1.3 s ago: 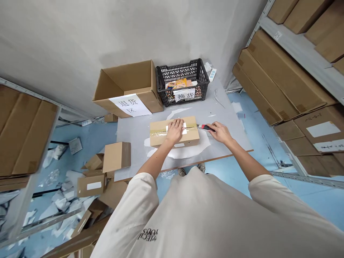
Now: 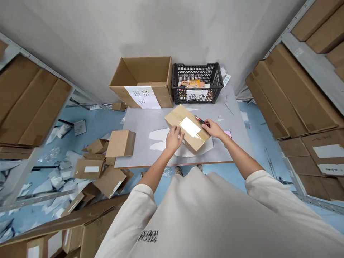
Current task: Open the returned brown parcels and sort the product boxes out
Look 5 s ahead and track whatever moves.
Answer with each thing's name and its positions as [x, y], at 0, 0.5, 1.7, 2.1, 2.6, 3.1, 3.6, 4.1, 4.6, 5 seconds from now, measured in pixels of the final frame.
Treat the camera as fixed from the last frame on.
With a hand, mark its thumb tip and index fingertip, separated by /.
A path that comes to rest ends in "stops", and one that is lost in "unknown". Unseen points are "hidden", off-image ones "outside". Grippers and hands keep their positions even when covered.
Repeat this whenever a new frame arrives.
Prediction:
brown cardboard parcel with white label: [187, 128] [187, 127] [175, 129] stops
red and black utility knife: [203, 122] [211, 126] [209, 132] [212, 129] [208, 124] [215, 128] [216, 131] [209, 129] stops
left hand: [182, 133]/[180, 128] [192, 126]/[187, 118] [189, 141]/[191, 127] [189, 140]/[190, 127] [187, 141]/[189, 128] [187, 142]/[188, 129] [190, 137]/[190, 123] [186, 127]/[188, 117] stops
right hand: [202, 125]/[203, 124] [206, 126]/[208, 127] [206, 128]/[206, 132] [208, 128]/[210, 130] [207, 126]/[205, 126] [207, 131]/[207, 133] [209, 130]/[210, 132] [208, 133]/[205, 129] stops

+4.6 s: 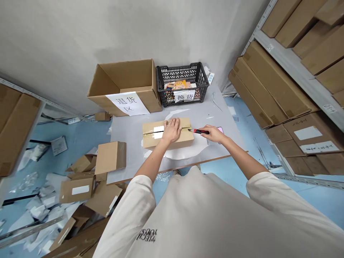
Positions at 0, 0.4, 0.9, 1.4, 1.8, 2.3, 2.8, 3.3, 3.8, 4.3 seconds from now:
brown cardboard parcel with white label: [168, 133] [167, 133] [168, 133] [168, 132] [168, 133] [168, 133] [169, 135] [178, 136] [178, 132] [179, 136]
red and black utility knife: [200, 132] [200, 129] [209, 126] [211, 137] [212, 139] [209, 134] [209, 143] stops
left hand: [180, 128]/[179, 118] [180, 128]/[179, 119] [179, 130]/[179, 122] [165, 138]/[162, 131] [167, 142]/[160, 132] [165, 140]/[160, 132] [153, 138]/[147, 131] [163, 140]/[155, 134] [163, 140]/[158, 136] [166, 156]/[170, 146]
right hand: [201, 134]/[197, 130] [200, 132]/[196, 128] [208, 130]/[206, 126] [208, 140]/[210, 139] [209, 142]/[211, 140] [204, 135]/[205, 133] [191, 132]/[188, 124] [199, 122]/[201, 113] [189, 118]/[190, 119] [184, 128]/[189, 117]

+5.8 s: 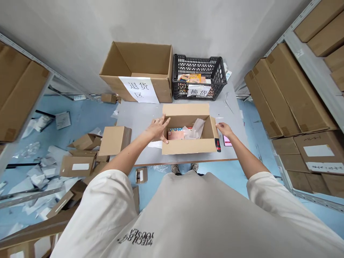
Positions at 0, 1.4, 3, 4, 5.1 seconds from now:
white translucent wrapping sheet: [197, 129] [198, 130] hidden [190, 136] [220, 96]
small pink product pack: [187, 133] [187, 133] [187, 133] hidden [227, 92]
colourful stars-and-stripes product pack: [176, 134] [178, 141] hidden [182, 141] [233, 85]
right hand: [216, 124]/[217, 124] [174, 134]/[168, 133] unknown

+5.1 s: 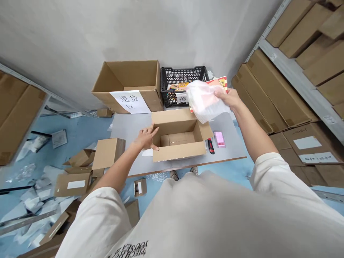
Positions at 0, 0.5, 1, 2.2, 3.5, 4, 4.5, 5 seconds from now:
brown cardboard parcel with white label: [178, 135] [171, 138] [168, 140] [178, 133] [144, 124] [138, 124] [138, 121] [138, 121]
white translucent wrapping sheet: [205, 100] [214, 117] hidden [207, 126] [207, 126] [207, 126] [202, 126] [197, 127]
small pink product pack: [209, 97] [218, 115] hidden [210, 127] stops
colourful stars-and-stripes product pack: [214, 90] [223, 116] hidden [214, 128] stops
left hand: [159, 150]/[158, 128] [156, 150]/[154, 131] [157, 151]/[151, 137] [158, 145]/[159, 141] [128, 135]/[128, 130] [156, 135]/[159, 129] [192, 135]/[194, 130] [197, 134]/[197, 129]
right hand: [213, 94]/[216, 92] [220, 116]/[224, 117] unknown

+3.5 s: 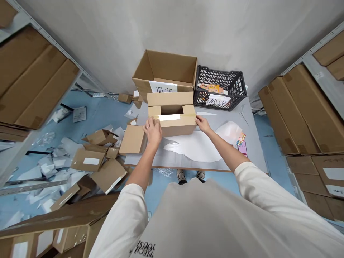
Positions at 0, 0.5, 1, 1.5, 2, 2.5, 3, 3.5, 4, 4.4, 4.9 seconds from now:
white translucent wrapping sheet: [228, 133] [228, 133] [226, 131] [218, 131] [214, 131] [213, 130] [216, 127] [196, 103] [169, 105] [169, 110] [167, 106]
left hand: [160, 125]/[160, 120] [188, 131]/[191, 125] [219, 138]/[220, 134] [220, 138]/[220, 133] [218, 138]/[214, 130] [214, 136]/[213, 131] [214, 131]/[214, 130] [196, 112]/[195, 109] [173, 116]/[174, 109] [172, 114]/[173, 107] [195, 114]/[198, 108]
right hand: [193, 118]/[191, 115] [211, 124]/[209, 124] [233, 136]/[233, 132] [224, 135]/[225, 128] [220, 132]/[222, 129] [217, 133]/[216, 134] [221, 131]/[221, 122] [201, 108]/[199, 108] [177, 110]/[176, 109] [178, 113]/[173, 110] [199, 109]/[196, 107]

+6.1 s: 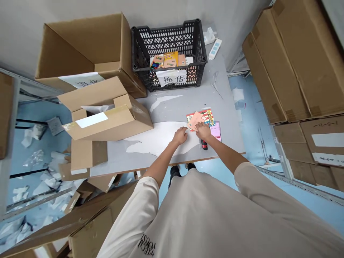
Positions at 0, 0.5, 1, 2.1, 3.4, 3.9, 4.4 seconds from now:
small pink product pack: [196, 120] [184, 127] [179, 133] [177, 137] [166, 121] [168, 123] [165, 119]
left hand: [185, 134]/[188, 129] [173, 133]/[176, 129] [173, 147]/[175, 143] [172, 144]/[170, 141] [164, 125]/[165, 129] [158, 124]/[160, 126] [162, 125]/[164, 126]
right hand: [197, 131]/[195, 127] [190, 123]/[188, 126] [185, 136]/[183, 132] [179, 141]/[179, 139] [169, 136]/[165, 129] [171, 130]/[175, 128] [166, 134]/[161, 131]

